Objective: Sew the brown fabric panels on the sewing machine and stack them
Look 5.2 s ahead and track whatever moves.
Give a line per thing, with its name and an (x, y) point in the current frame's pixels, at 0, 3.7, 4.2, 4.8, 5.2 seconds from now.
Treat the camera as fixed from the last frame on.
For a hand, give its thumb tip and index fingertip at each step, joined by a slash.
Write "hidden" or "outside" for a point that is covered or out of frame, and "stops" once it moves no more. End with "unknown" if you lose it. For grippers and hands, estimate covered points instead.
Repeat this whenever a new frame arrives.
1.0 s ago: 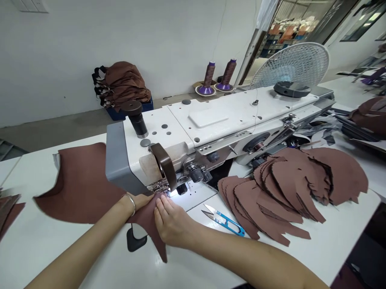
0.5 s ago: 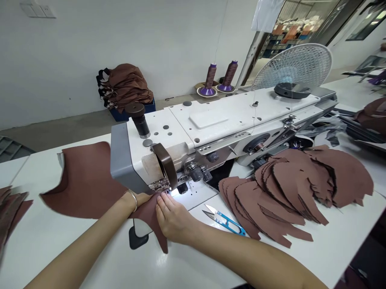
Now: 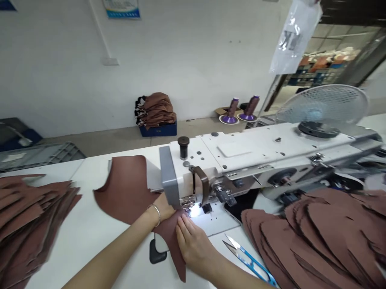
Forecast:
large brown fabric panel: hidden (132, 236) (101, 258) (123, 259) (126, 257)
small curved brown-gray fabric piece: hidden (160, 229) (156, 219) (171, 220) (173, 219)
left hand: (180, 200)/(180, 201) (150, 239)/(159, 223) (160, 221)/(168, 217) (179, 222)/(186, 219) (179, 223)/(186, 217)
right hand: (180, 238)/(175, 226) outside/(196, 284) (170, 246)/(167, 236) (194, 261)/(186, 250) (195, 261)/(187, 249)

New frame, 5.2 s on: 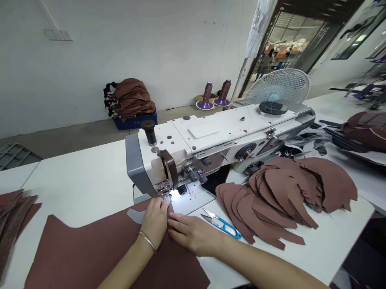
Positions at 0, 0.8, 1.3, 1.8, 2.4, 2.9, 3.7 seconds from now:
large brown fabric panel: (104, 254) (108, 252) (106, 241) (106, 232) (110, 229) (106, 220) (99, 214)
small curved brown-gray fabric piece: (154, 207) (164, 209) (161, 205) (161, 201) (166, 201) (167, 201) (169, 205)
right hand: (176, 239)/(169, 230) (176, 235)/(171, 227) (176, 235)/(171, 226) (173, 231)/(168, 218) (172, 228)/(168, 216) (170, 228)/(166, 217) (169, 234)/(165, 224)

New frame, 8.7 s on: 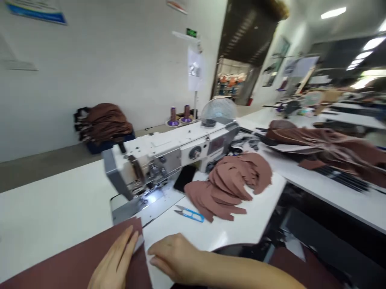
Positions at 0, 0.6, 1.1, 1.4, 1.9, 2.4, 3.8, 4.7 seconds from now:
large brown fabric panel: (78, 265) outside (77, 265) (83, 260) (80, 260) (85, 262) (90, 241) (84, 235)
small curved brown-gray fabric piece: (138, 242) (123, 228) (139, 210) (141, 206) (142, 207) (143, 211) (141, 207) (142, 206)
left hand: (112, 256)/(129, 232) (117, 236)/(129, 224) (137, 220)/(142, 212) (138, 218)/(144, 210) (140, 215)/(145, 209) (142, 224)/(145, 221) (131, 213)/(141, 208) (140, 208)/(143, 208)
right hand: (150, 265)/(147, 262) (130, 258)/(124, 248) (143, 235)/(138, 230) (144, 232)/(140, 228) (144, 231)/(139, 227) (147, 232)/(146, 232) (148, 223)/(146, 225) (146, 222)/(142, 218)

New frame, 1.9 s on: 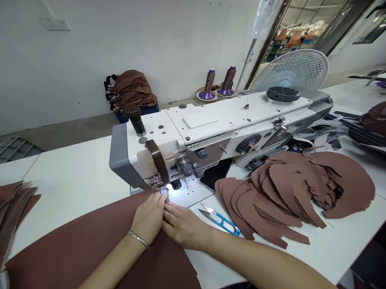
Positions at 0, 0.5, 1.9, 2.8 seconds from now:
large brown fabric panel: (96, 245) (102, 248) (107, 226) (101, 219)
left hand: (160, 205)/(165, 196) (161, 215)/(165, 211) (150, 200)/(161, 196) (160, 196)/(164, 196)
right hand: (163, 227)/(158, 220) (167, 230)/(166, 227) (168, 219)/(167, 218) (166, 216)/(162, 208)

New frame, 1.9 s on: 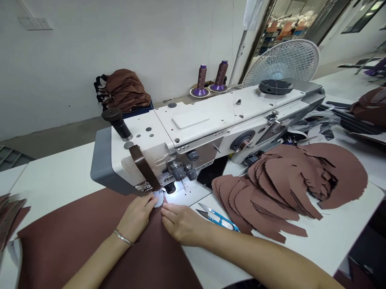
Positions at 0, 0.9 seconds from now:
large brown fabric panel: (100, 237) (92, 230)
left hand: (146, 205)/(157, 199) (156, 200)/(160, 199)
right hand: (165, 223)/(163, 222) (163, 220)/(158, 212)

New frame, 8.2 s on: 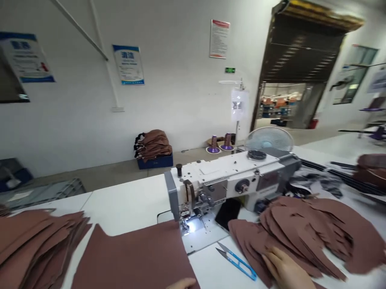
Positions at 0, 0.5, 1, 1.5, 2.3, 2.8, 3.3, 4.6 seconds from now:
large brown fabric panel: hidden (124, 276) (130, 273) (137, 272) (145, 273) (144, 272) (144, 261) (144, 248)
small curved brown-gray fabric piece: (256, 245) (181, 257) (164, 234) (171, 235) (177, 233) (182, 237) (182, 234) (185, 229)

